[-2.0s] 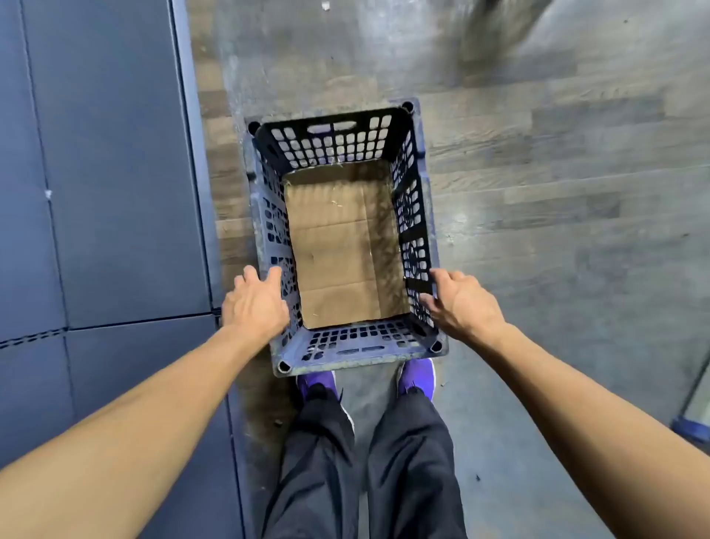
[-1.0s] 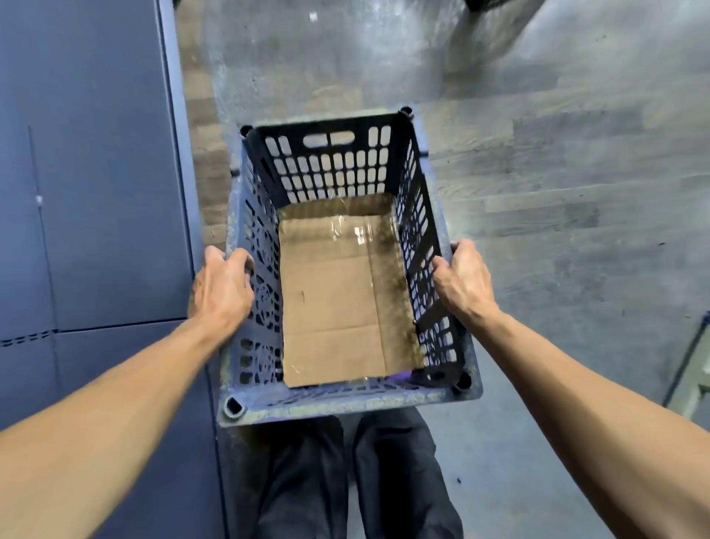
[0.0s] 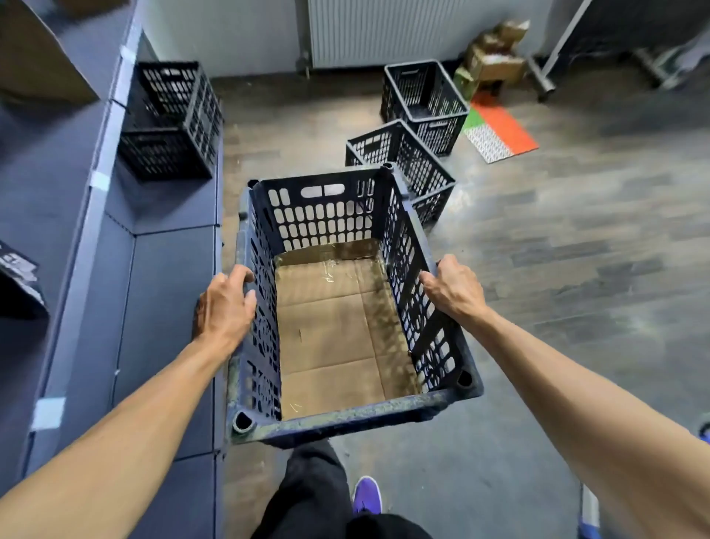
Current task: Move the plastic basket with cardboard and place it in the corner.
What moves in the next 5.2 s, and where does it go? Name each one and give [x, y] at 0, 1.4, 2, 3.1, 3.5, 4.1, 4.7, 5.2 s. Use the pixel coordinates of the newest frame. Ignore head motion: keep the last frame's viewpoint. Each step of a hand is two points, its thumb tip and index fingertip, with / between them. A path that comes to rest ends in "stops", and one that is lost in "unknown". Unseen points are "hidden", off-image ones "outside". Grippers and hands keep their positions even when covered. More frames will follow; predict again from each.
dark blue plastic basket with cardboard: [346, 309] [332, 105] [279, 48] outside outside outside outside outside
left hand: [250, 288]/[248, 279] [249, 78]/[254, 73] [209, 21]/[215, 17] outside outside outside outside outside
right hand: [427, 270]/[443, 275] [396, 74]/[404, 81] [342, 25]/[347, 26] outside outside outside outside outside

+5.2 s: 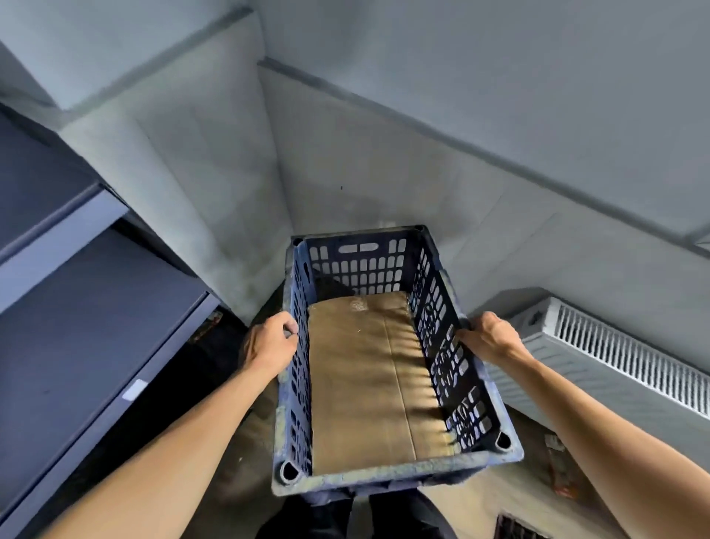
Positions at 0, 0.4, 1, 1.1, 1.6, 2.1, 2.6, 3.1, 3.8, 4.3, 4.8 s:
dark blue plastic basket with cardboard: [383, 365] [374, 356] [372, 362] [372, 365] [364, 356] [355, 345] [356, 342] [357, 347] [360, 342] [352, 329] [352, 329]
left hand: [293, 334]/[292, 336] [303, 350]/[304, 348] [324, 373]/[322, 367] [328, 374]/[325, 367] [335, 376]/[333, 370] [349, 365]/[344, 363] [365, 359]/[356, 359] [364, 366]/[353, 365] [376, 371]/[365, 361] [380, 378]/[378, 365] [448, 461]/[449, 442]
right hand: [459, 331]/[472, 340] [443, 300]/[448, 306] [409, 301]/[413, 300] [405, 303]/[410, 303] [392, 311]/[396, 311] [389, 313]/[392, 302] [396, 313]/[393, 296] [397, 317]/[398, 302] [412, 334]/[409, 320] [419, 374]/[424, 375] [476, 476]/[483, 469]

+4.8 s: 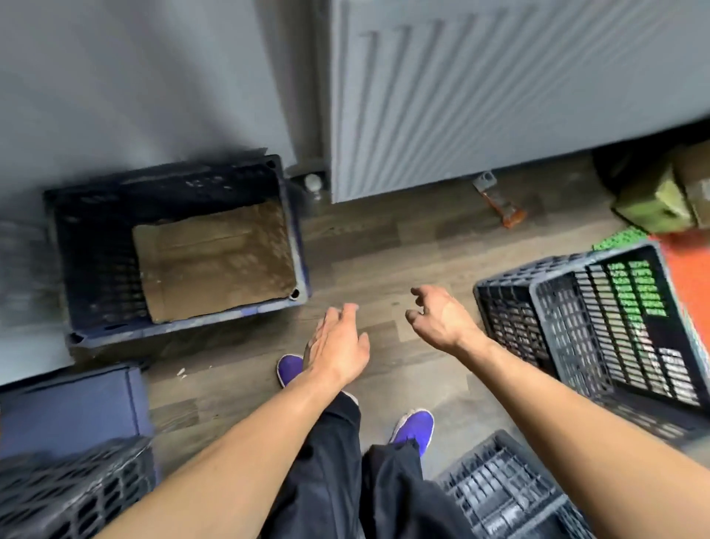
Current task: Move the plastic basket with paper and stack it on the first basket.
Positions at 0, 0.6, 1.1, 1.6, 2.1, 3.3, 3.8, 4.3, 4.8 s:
black plastic basket with paper sheet: [510, 495] [510, 495] [510, 495] [510, 495] [510, 495] outside outside outside outside
left hand: [365, 330]/[354, 304] [539, 463]/[528, 422] outside/[542, 527] outside outside outside outside outside outside
right hand: [409, 312]/[415, 291] [577, 470]/[575, 441] outside outside outside outside outside outside outside

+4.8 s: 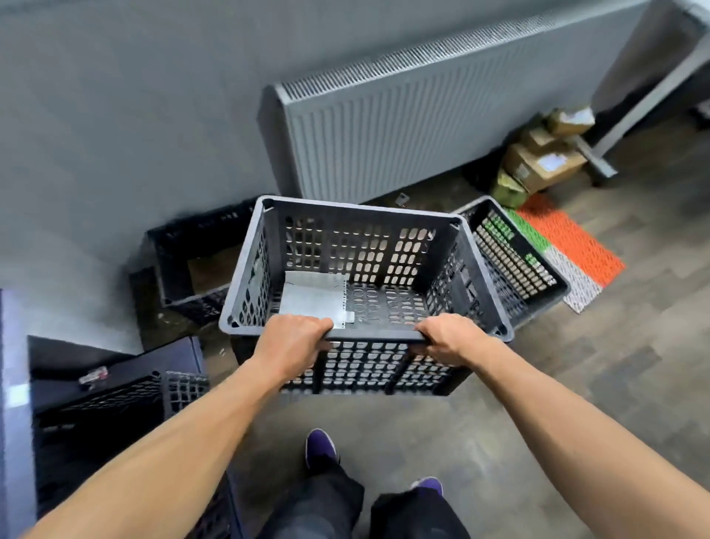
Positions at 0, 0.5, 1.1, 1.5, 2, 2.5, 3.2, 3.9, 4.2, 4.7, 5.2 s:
black plastic basket with paper sheet: [364, 289] [259, 246] [221, 211] [209, 199] [195, 196] [205, 204] [213, 216] [207, 210] stops
left hand: [332, 346]/[316, 342] [206, 292]/[208, 286] [181, 255]/[179, 249] [157, 234]/[158, 231] [153, 231]/[156, 224] [170, 267]/[173, 253] [187, 268]/[197, 258] [182, 263]/[194, 253] [189, 260]/[197, 255] [202, 253]/[204, 251] [225, 239]/[230, 241]
right hand: [420, 346]/[419, 341] [302, 273]/[313, 267] [263, 215]/[271, 213] [238, 204]/[246, 202] [218, 205]/[227, 204] [240, 220]/[239, 221] [248, 242]/[242, 242] [241, 235]/[238, 236] [244, 238]/[240, 238] [263, 231]/[263, 233] [263, 230]/[265, 231]

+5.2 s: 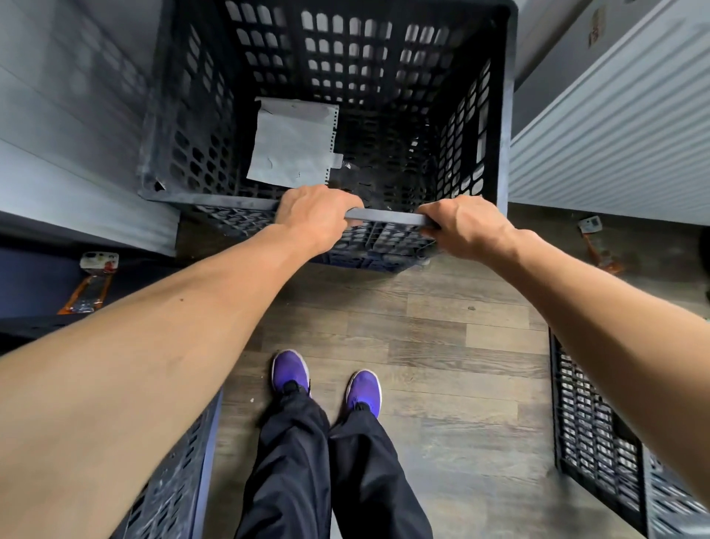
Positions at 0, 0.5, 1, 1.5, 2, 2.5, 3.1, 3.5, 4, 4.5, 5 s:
black plastic basket with paper sheet: [336, 117] [336, 122] [333, 125] [334, 125] [335, 129] [337, 124] [328, 129] [331, 128] [339, 131] [357, 132] [361, 129]
left hand: [348, 208]/[353, 215] [341, 213]/[347, 216] [334, 214]/[344, 217] [331, 216]/[345, 213] [321, 216]/[332, 218] [339, 212]/[344, 217] [320, 219]/[328, 224] [326, 220]/[331, 220] [313, 221]/[316, 196] [206, 207]/[215, 207] [188, 204]/[199, 202]
right hand: [422, 226]/[422, 225] [415, 230]/[414, 224] [410, 230]/[403, 221] [407, 229]/[399, 220] [412, 235]/[403, 229] [419, 230]/[418, 225] [402, 240]/[398, 233] [407, 238]/[403, 229] [357, 232]/[353, 214] [253, 214]/[265, 206] [246, 209]/[264, 202]

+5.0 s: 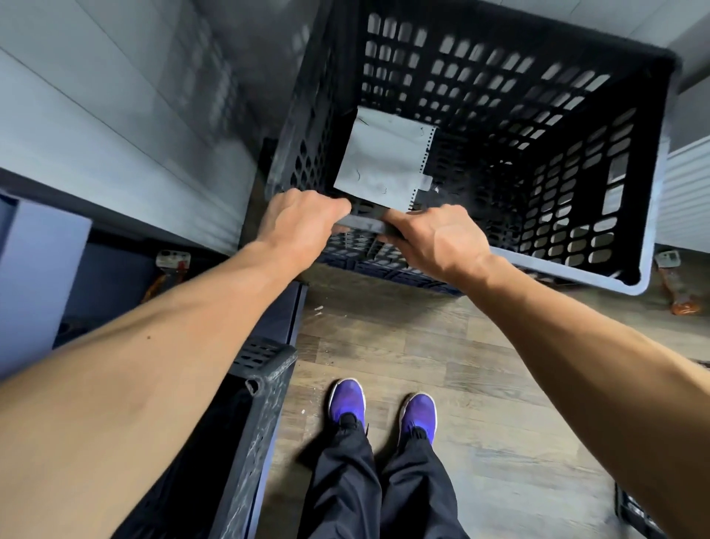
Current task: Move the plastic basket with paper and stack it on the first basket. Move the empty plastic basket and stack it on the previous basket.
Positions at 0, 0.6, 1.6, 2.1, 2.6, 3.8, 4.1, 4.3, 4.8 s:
black plastic basket with paper sheet: [468, 147] [469, 141] [451, 138] [425, 142] [425, 142] hidden hidden hidden hidden
empty black plastic basket: [638, 513] [638, 513] [638, 513] [638, 513] [638, 513] [638, 513] [638, 513] outside outside
left hand: [318, 220]/[330, 219] [313, 229]/[334, 229] [443, 258]/[451, 210] [568, 329]/[571, 273] [692, 472]/[689, 413] outside outside outside outside
right hand: [381, 231]/[395, 223] [407, 241]/[430, 228] [541, 279]/[544, 244] [609, 360]/[628, 299] outside outside outside outside outside

